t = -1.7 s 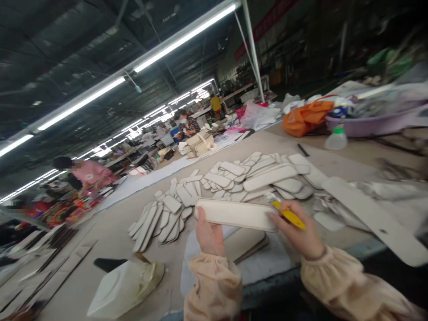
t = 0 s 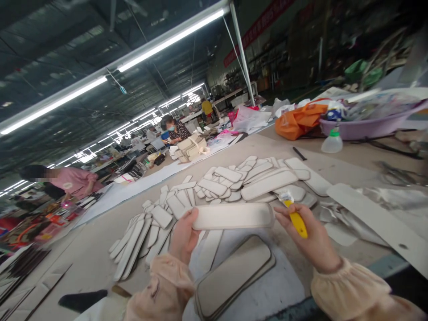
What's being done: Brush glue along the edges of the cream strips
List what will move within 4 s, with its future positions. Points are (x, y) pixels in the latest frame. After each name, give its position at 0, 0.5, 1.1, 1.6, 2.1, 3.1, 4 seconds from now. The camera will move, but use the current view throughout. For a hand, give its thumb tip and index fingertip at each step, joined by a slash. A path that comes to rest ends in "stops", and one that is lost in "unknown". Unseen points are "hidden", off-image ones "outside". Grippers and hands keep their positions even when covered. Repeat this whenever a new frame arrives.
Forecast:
yellow-handled glue brush: (294, 214) (292, 210) (265, 254) (215, 287) (264, 262) (226, 290) (235, 318)
layered cream strip with rounded ends: (233, 216) (222, 202) (214, 191) stops
right hand: (280, 219)/(289, 214) (279, 213)/(287, 207) (260, 252)/(256, 250) (212, 280)/(216, 288) (256, 261)/(260, 260) (221, 284)/(225, 290) (232, 313)/(231, 314)

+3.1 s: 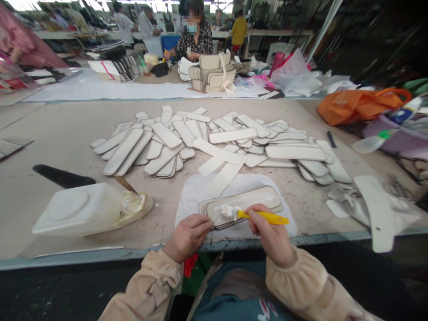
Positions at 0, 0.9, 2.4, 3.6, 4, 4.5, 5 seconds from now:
yellow-handled glue brush: (253, 215) (254, 233) (257, 240) (411, 202) (406, 203) (370, 198) (349, 200)
thin cream strip: hidden hidden hidden hidden hidden (272, 114) (282, 196)
left hand: (210, 229)/(215, 225) (210, 227)/(216, 225) (210, 228)/(217, 225) (242, 164)/(240, 159) (239, 156)/(234, 156) (263, 110)/(252, 113) (238, 206)/(228, 204)
right hand: (251, 210)/(248, 215) (253, 230)/(248, 230) (254, 239)/(248, 238) (408, 193)/(392, 194) (401, 193)/(387, 195) (364, 195)/(356, 187) (324, 194)/(335, 195)

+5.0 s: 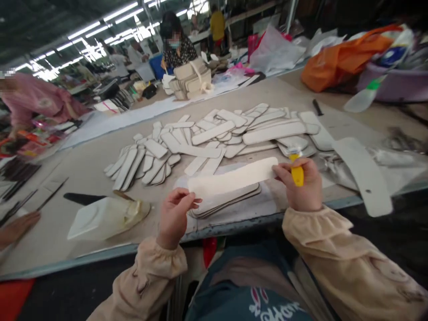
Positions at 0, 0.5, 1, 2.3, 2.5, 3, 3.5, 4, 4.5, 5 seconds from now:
yellow-handled glue brush: (296, 169) (262, 176) (261, 176) (261, 174) (261, 175) (265, 174) (265, 177) (287, 180) (296, 183) (294, 182)
dark-edged beige backing strip: (226, 196) (226, 196) (226, 196) (220, 195) (220, 195) (222, 191) (224, 191) (238, 171) (238, 168) (235, 165)
thin cream strip: (233, 179) (218, 193) (221, 192) (220, 192) (220, 192) (222, 190) (226, 190) (241, 170) (240, 167) (237, 164)
left hand: (191, 195)/(187, 195) (194, 209)/(192, 216) (194, 211)/(192, 217) (196, 204)/(190, 204) (195, 204)/(189, 205) (188, 195)/(185, 195) (189, 171)/(183, 170) (210, 123)/(205, 123) (211, 124)/(210, 126) (202, 128)/(204, 124)
right hand: (273, 169)/(288, 167) (248, 179)/(256, 177) (248, 180)/(255, 175) (250, 180)/(254, 176) (250, 180)/(255, 176) (251, 181)/(256, 175) (251, 190)/(259, 181) (268, 185)/(279, 184) (271, 190)/(288, 183) (270, 187)/(284, 182)

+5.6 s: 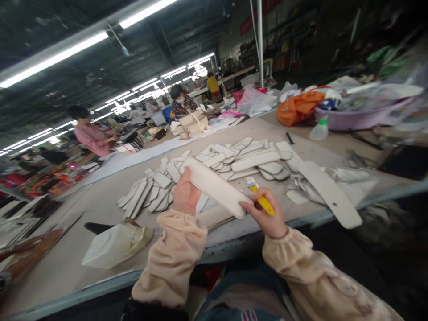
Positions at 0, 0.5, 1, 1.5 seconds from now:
dark-edged beige backing strip: (217, 188) (218, 189) (222, 197) (221, 198)
thin cream strip: (217, 187) (218, 188) (222, 196) (220, 198)
left hand: (190, 168)/(194, 165) (189, 174)/(192, 169) (187, 175)/(190, 174) (186, 183)/(185, 183)

